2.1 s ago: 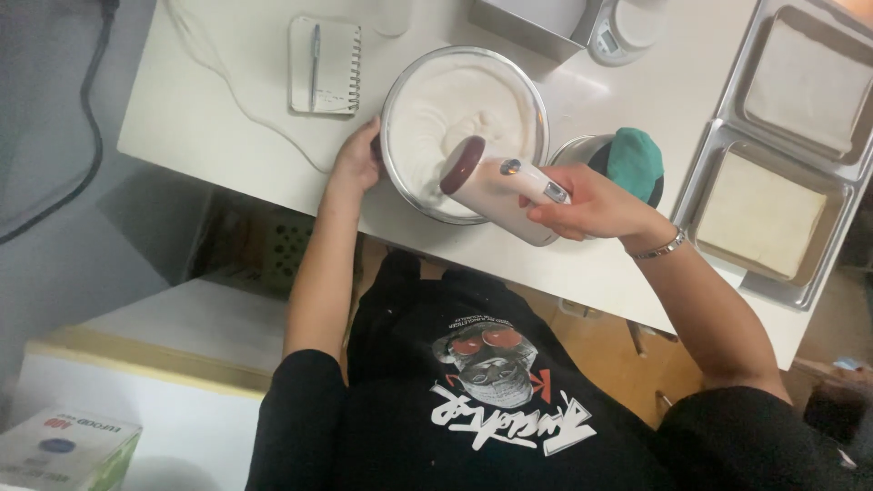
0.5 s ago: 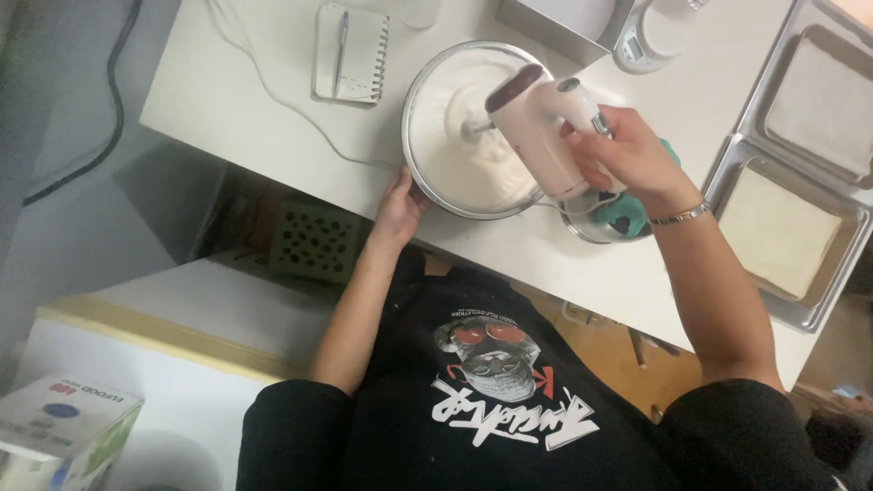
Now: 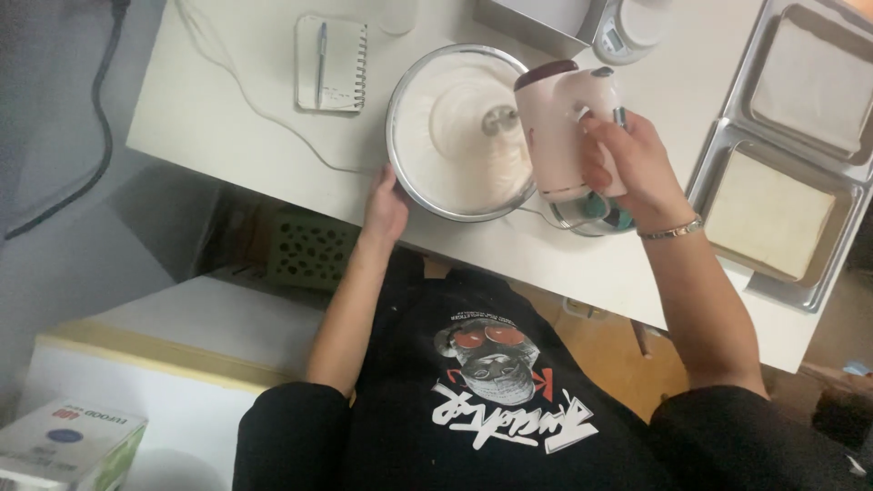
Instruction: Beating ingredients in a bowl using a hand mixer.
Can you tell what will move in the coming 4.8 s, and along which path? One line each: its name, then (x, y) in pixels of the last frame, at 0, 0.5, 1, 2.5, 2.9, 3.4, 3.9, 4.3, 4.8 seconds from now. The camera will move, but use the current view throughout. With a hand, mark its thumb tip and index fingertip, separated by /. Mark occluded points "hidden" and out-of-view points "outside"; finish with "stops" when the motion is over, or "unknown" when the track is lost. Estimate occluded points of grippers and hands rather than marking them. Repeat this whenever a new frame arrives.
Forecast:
white and maroon hand mixer: (565, 131) (537, 90) (504, 99) (480, 166) (492, 173) (504, 180) (515, 181) (522, 180) (527, 180)
left hand: (388, 164)/(399, 153) (415, 198)/(426, 187) (406, 191)/(416, 183) (374, 146)/(396, 137) (389, 172)/(407, 160) (401, 197)/(418, 186) (378, 157)/(398, 151) (384, 157)/(403, 151) (405, 194)/(422, 183)
right hand: (587, 128)/(582, 141) (572, 65)/(560, 73) (525, 77)/(522, 93) (506, 182)/(503, 185) (521, 194)/(516, 192) (535, 203)/(529, 200) (549, 203)/(541, 200) (557, 202)/(548, 197) (561, 205)/(552, 198)

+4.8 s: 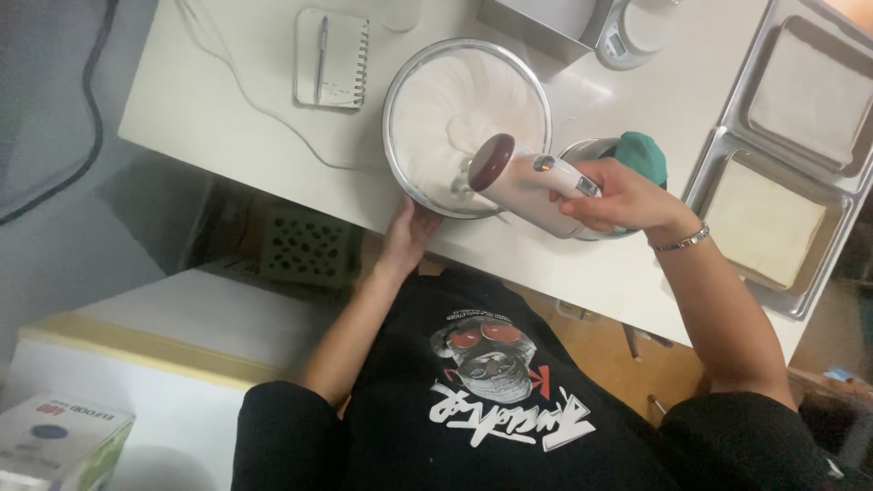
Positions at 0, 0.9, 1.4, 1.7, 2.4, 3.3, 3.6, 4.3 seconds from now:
white and maroon hand mixer: (532, 185) (569, 177) (558, 121) (522, 105) (526, 168) (533, 146) (550, 155) (496, 92)
left hand: (405, 194)/(423, 182) (395, 181)/(406, 173) stops
right hand: (566, 212)/(557, 204) (599, 201)/(593, 199) (588, 129)/(581, 134) (548, 109)/(542, 114) (556, 186)/(550, 186) (568, 157)/(557, 157) (594, 166)/(570, 165) (548, 88)/(511, 69)

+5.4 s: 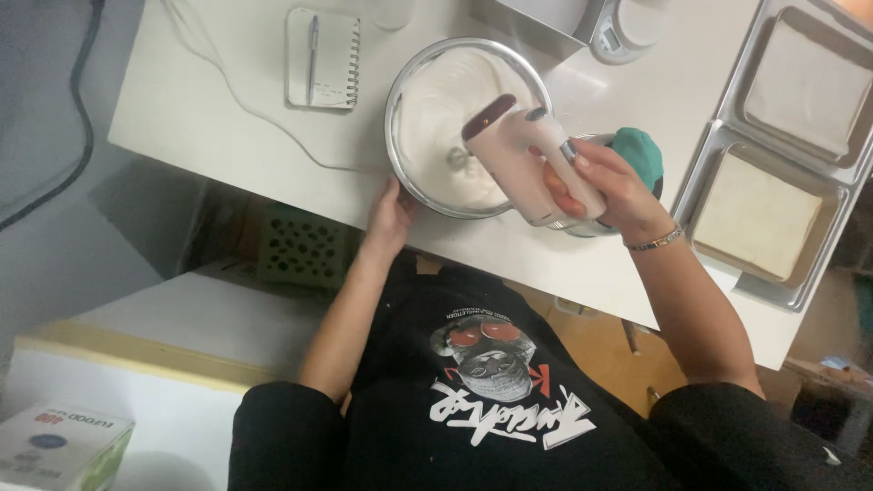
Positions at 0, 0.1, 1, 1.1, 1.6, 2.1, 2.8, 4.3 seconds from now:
white and maroon hand mixer: (524, 158) (523, 145) (478, 149) (482, 151) (495, 163) (505, 153) (513, 193) (525, 127)
left hand: (394, 178)/(407, 173) (401, 188)/(415, 181) (386, 147)/(402, 142) (387, 155)/(401, 147) (416, 189)/(435, 181) (416, 188)/(432, 183) (375, 141)/(392, 134) (375, 142)/(391, 135)
right hand: (576, 162)/(535, 158) (574, 147)/(530, 140) (518, 142)/(482, 137) (521, 148)/(485, 140) (538, 164)/(501, 156) (545, 157)/(515, 146) (566, 198)/(525, 197) (577, 126)/(540, 120)

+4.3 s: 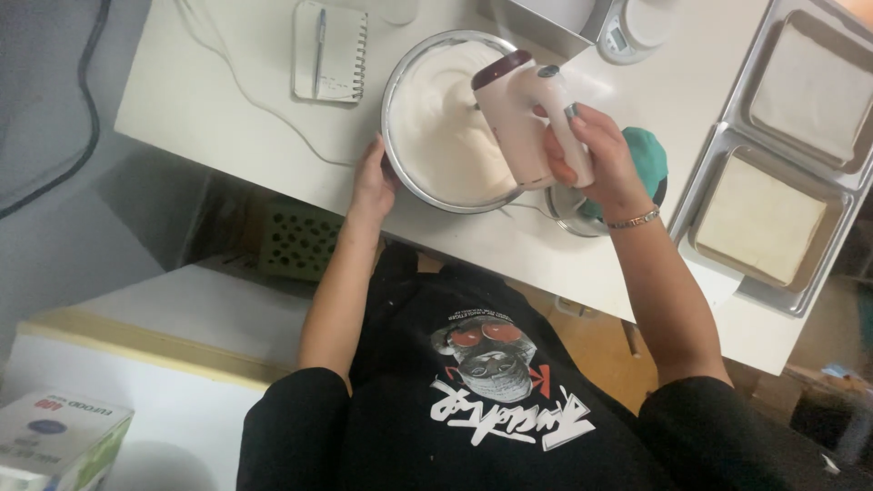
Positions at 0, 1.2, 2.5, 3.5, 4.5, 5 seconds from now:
white and maroon hand mixer: (527, 120) (561, 136) (524, 92) (507, 180) (561, 91) (502, 69)
left hand: (377, 136)/(394, 131) (376, 136)/(392, 133) (400, 166)/(416, 158) (370, 126)/(388, 123) stops
right hand: (577, 118)/(541, 113) (619, 140)/(578, 133) (582, 79)/(541, 66) (564, 181)/(521, 178) (617, 79)/(578, 64) (558, 50)/(517, 40)

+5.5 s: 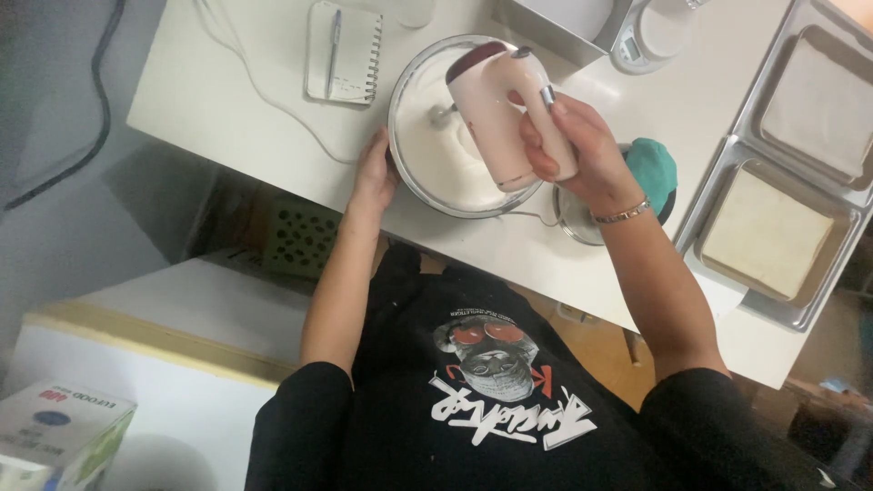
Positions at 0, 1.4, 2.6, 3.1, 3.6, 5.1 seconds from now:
white and maroon hand mixer: (503, 115) (539, 156) (549, 166) (581, 176) (666, 190) (629, 211)
steel mixing bowl of white batter: (472, 125) (472, 124) (472, 110) stops
left hand: (382, 128)/(397, 124) (380, 127)/(394, 123) (415, 179)/(432, 169) stops
right hand: (559, 100)/(513, 96) (596, 156)/(565, 172) (572, 196)/(564, 185) (610, 223)/(597, 205) (715, 280)/(694, 249) (670, 272)/(652, 245)

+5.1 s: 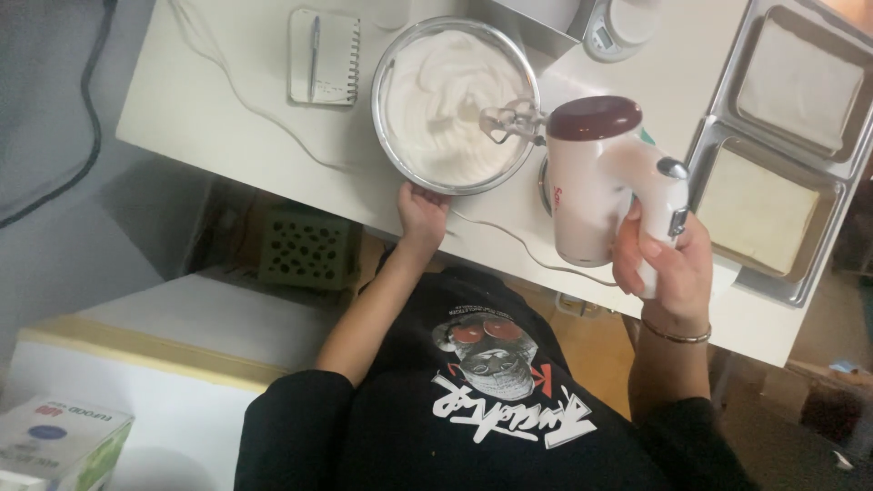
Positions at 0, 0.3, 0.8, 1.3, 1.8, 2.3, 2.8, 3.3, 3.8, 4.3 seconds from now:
white and maroon hand mixer: (607, 181) (544, 185) (596, 174) (601, 173) (533, 163) (516, 170) (497, 182) (573, 136) (585, 108) (578, 121)
steel mixing bowl of white batter: (456, 105) (456, 104) (457, 106) (456, 107) (455, 108) (457, 106) (439, 105) (496, 96) (478, 92) (481, 98)
left hand: (407, 181)/(426, 171) (406, 181)/(428, 170) (409, 180)/(427, 168) (407, 181)/(426, 169) (406, 185)/(430, 173) (406, 176)/(432, 168) (364, 152)/(382, 141) (443, 167)/(460, 161) (443, 174)/(467, 169) (454, 180)/(478, 177)
right hand: (650, 237)/(632, 214) (571, 214)/(563, 204) (650, 220)/(622, 197) (680, 197)/(629, 206) (597, 161)/(558, 172) (563, 191)/(536, 189) (544, 213)/(512, 203) (628, 150)/(589, 146) (620, 127)/(616, 129) (612, 139)/(611, 133)

